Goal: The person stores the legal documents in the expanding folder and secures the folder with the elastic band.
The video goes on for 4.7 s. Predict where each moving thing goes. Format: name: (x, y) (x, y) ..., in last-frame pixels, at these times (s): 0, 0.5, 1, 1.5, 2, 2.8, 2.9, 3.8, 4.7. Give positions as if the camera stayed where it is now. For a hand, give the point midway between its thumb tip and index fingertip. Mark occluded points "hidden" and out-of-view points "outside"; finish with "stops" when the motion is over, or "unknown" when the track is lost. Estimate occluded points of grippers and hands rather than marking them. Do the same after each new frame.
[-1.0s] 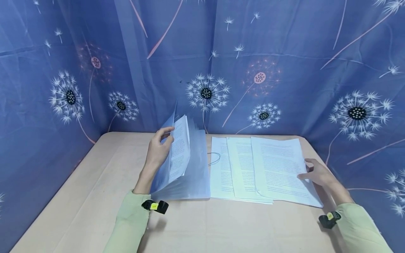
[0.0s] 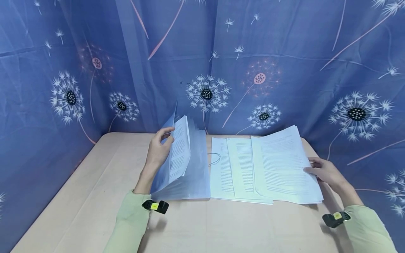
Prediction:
stack of printed documents: (282, 167) (284, 157) (281, 151) (274, 146) (265, 142) (253, 136) (251, 135) (231, 137) (214, 143)
right hand: (307, 164) (311, 158) (310, 150) (304, 142) (294, 138) (281, 131) (279, 130) (259, 129) (240, 133)

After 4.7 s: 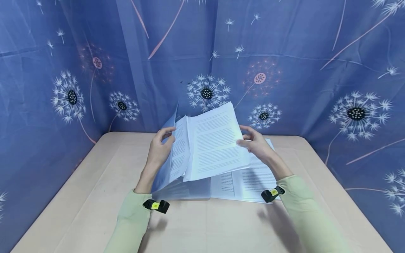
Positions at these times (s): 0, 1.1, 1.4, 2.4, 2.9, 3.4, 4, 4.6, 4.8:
stack of printed documents: (214, 143) (206, 144) (203, 144) (198, 145) (195, 146) (191, 147) stops
right hand: (240, 133) (231, 134) (226, 135) (213, 136) (205, 141) (198, 146) (196, 147) (210, 146) (215, 145)

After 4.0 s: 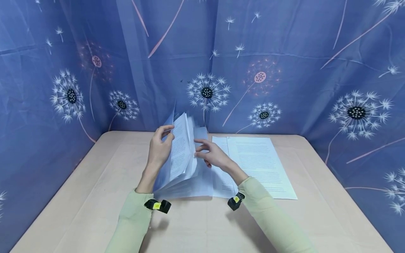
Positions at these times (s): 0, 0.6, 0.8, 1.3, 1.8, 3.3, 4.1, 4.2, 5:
right hand: (196, 147) (210, 145) (215, 145) (227, 147) (240, 148) (273, 154) (282, 159) (282, 160) (280, 162)

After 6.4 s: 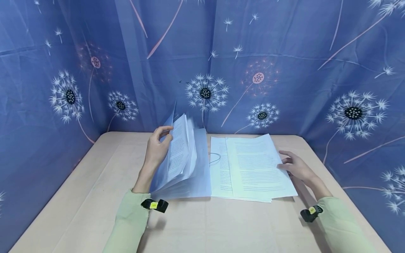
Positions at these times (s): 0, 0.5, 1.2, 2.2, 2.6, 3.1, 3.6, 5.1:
stack of printed documents: (258, 165) (259, 162) (260, 155) (256, 149) (252, 146) (245, 144) (237, 144) (222, 143)
right hand: (281, 158) (283, 156) (286, 152) (282, 145) (279, 143) (273, 140) (265, 138) (248, 135)

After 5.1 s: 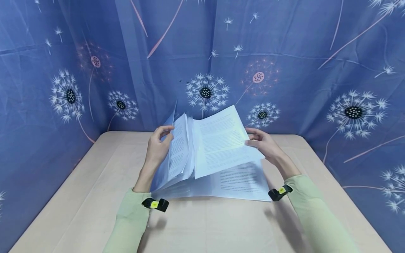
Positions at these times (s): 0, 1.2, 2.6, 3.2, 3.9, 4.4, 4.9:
stack of printed documents: (222, 142) (208, 145) (208, 148) (203, 150) (199, 150) (197, 150) (196, 150)
right hand: (248, 135) (228, 140) (225, 148) (216, 145) (209, 148) (204, 151) (200, 153)

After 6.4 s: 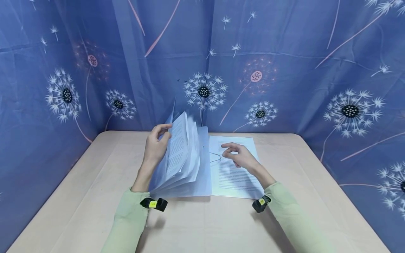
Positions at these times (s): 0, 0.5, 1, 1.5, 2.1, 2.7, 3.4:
right hand: (224, 150) (237, 151) (248, 153) (254, 155) (257, 157) (258, 160) (259, 160)

